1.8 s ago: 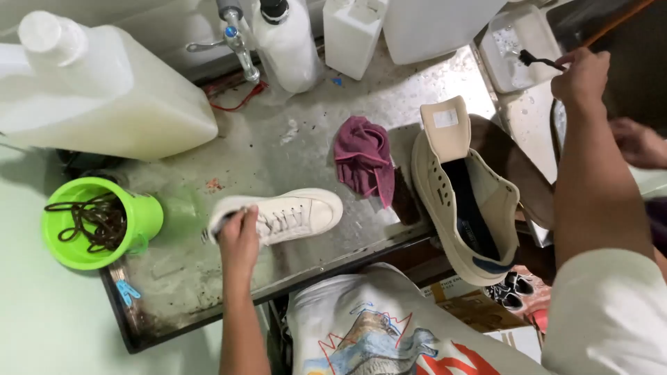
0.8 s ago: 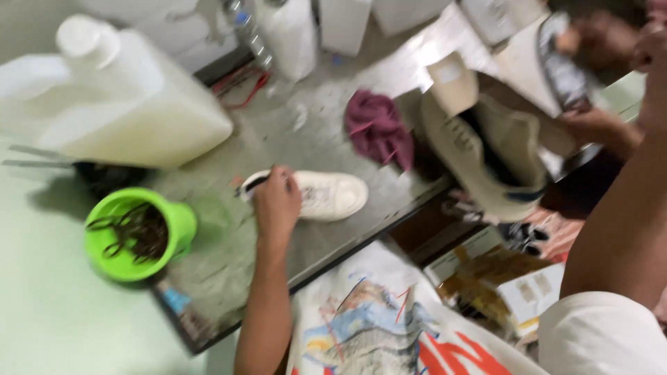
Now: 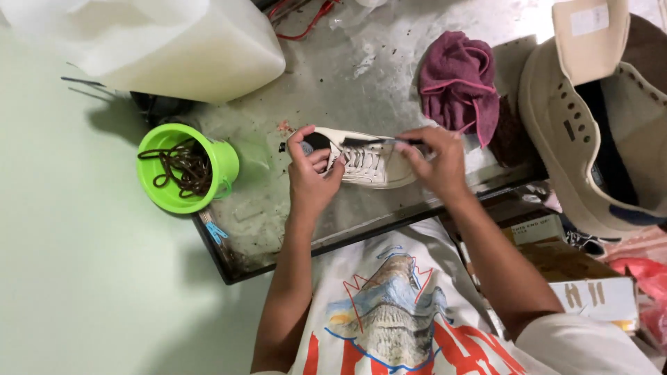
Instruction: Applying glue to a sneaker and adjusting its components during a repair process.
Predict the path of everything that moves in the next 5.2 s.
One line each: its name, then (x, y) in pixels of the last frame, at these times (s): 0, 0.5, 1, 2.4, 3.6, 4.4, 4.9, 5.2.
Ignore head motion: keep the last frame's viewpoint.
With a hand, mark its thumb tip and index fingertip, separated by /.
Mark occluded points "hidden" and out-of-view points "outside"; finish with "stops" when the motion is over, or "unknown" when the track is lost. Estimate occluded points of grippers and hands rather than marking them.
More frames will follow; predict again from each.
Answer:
small white laced sneaker: (356, 159) (354, 162) (355, 159) (357, 159) (353, 155) (346, 141) (365, 154) (364, 161)
black toothbrush: (379, 142) (365, 151) (366, 148) (390, 123) (406, 146) (363, 162) (379, 164) (381, 144)
left hand: (341, 162)/(309, 129) (340, 167)/(296, 122) (340, 166)/(293, 125) (338, 166)/(291, 128) (337, 179)/(324, 152) (341, 178)/(307, 152) (356, 194)/(338, 153) (353, 193)/(339, 153)
right hand: (394, 149)/(398, 139) (382, 144)/(386, 138) (383, 142)/(388, 137) (407, 121)/(413, 115) (416, 148)/(422, 144) (374, 161)/(379, 159) (388, 152)/(396, 149) (392, 136)/(397, 131)

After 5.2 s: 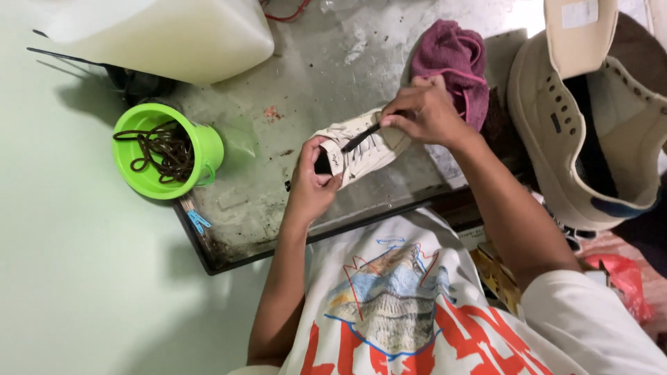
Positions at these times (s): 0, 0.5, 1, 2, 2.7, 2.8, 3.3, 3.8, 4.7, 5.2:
black toothbrush: (370, 132) (367, 132) (369, 136) (365, 142) (372, 127) (366, 149) (380, 155) (383, 154) (376, 137) (362, 160)
right hand: (381, 124)/(386, 119) (377, 126)/(383, 120) (384, 136)/(391, 126) (379, 135)/(390, 126) (385, 121)/(397, 112) (379, 145)/(388, 134) (391, 153)/(401, 144) (393, 151)/(404, 145) (386, 137)/(399, 135) (375, 169)/(380, 171)

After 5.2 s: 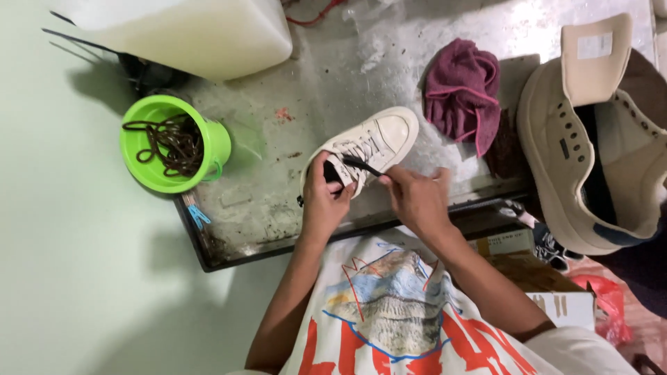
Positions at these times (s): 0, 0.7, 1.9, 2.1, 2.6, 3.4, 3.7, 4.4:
small white laced sneaker: (360, 152) (358, 150) (359, 151) (356, 149) (356, 149) (356, 150) (362, 168) (359, 167)
black toothbrush: (371, 170) (378, 163) (373, 159) (372, 162) (367, 155) (386, 161) (388, 143) (380, 147)
right hand: (384, 180)/(388, 182) (389, 173)/(388, 179) (386, 167)/(390, 176) (382, 169)/(387, 178) (380, 168)/(377, 173) (408, 163)/(405, 168) (412, 145)/(412, 137) (395, 146)/(396, 140)

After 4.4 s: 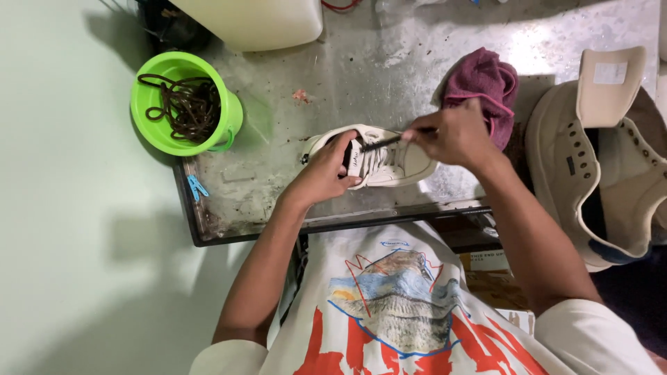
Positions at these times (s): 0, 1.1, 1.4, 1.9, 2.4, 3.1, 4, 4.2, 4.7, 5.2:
black toothbrush: (394, 141) (491, 143) (485, 161) (461, 169) (418, 179) (421, 181) outside outside outside outside
left hand: (358, 183)/(354, 136) (333, 171)/(352, 144) (348, 167)/(353, 151) (371, 158)/(362, 173) (372, 165)/(366, 147) (357, 171)/(359, 139) (363, 167)/(363, 137) (364, 165)/(369, 135) stops
right hand: (409, 141)/(410, 136) (508, 149)/(508, 151) (497, 167)/(499, 168) (472, 173)/(474, 174) (431, 180)/(430, 175) (435, 183)/(435, 178) outside outside outside outside

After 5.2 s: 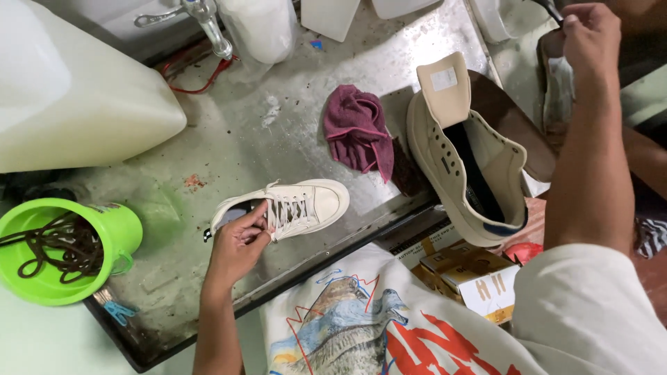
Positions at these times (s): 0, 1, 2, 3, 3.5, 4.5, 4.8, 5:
black toothbrush: (552, 12) (332, 181) (326, 197) (304, 222) (294, 211) (289, 218) (290, 205) (290, 212)
left hand: (269, 234)/(266, 200) (268, 235)/(271, 202) (267, 234)/(272, 202) (268, 233)/(276, 201) stops
right hand: (572, 13)/(564, 9) (342, 200)/(345, 182) (338, 211)/(338, 194) (321, 211)/(322, 206) (308, 200)/(314, 195) (301, 198)/(308, 195) stops

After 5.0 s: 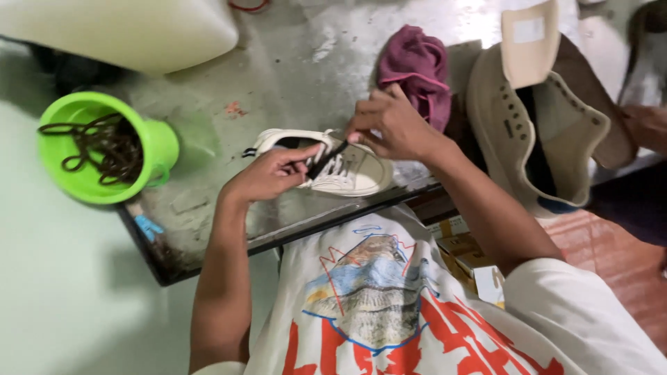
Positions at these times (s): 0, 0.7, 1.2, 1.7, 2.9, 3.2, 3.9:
black toothbrush: (333, 154) (332, 155) (334, 161) (334, 158) (340, 147) (332, 164) (508, 153)
left hand: (305, 178)/(320, 147) (302, 177)/(318, 146) (305, 176)/(322, 145) (306, 176)/(323, 145) (307, 177)/(322, 146) (306, 176)/(320, 145) (316, 160)/(316, 139)
right hand: (350, 137)/(358, 135) (345, 141)/(356, 140) (347, 143)/(354, 144) (348, 143)/(354, 143) (351, 140)/(355, 142) (347, 150)/(350, 153) (532, 151)/(524, 156)

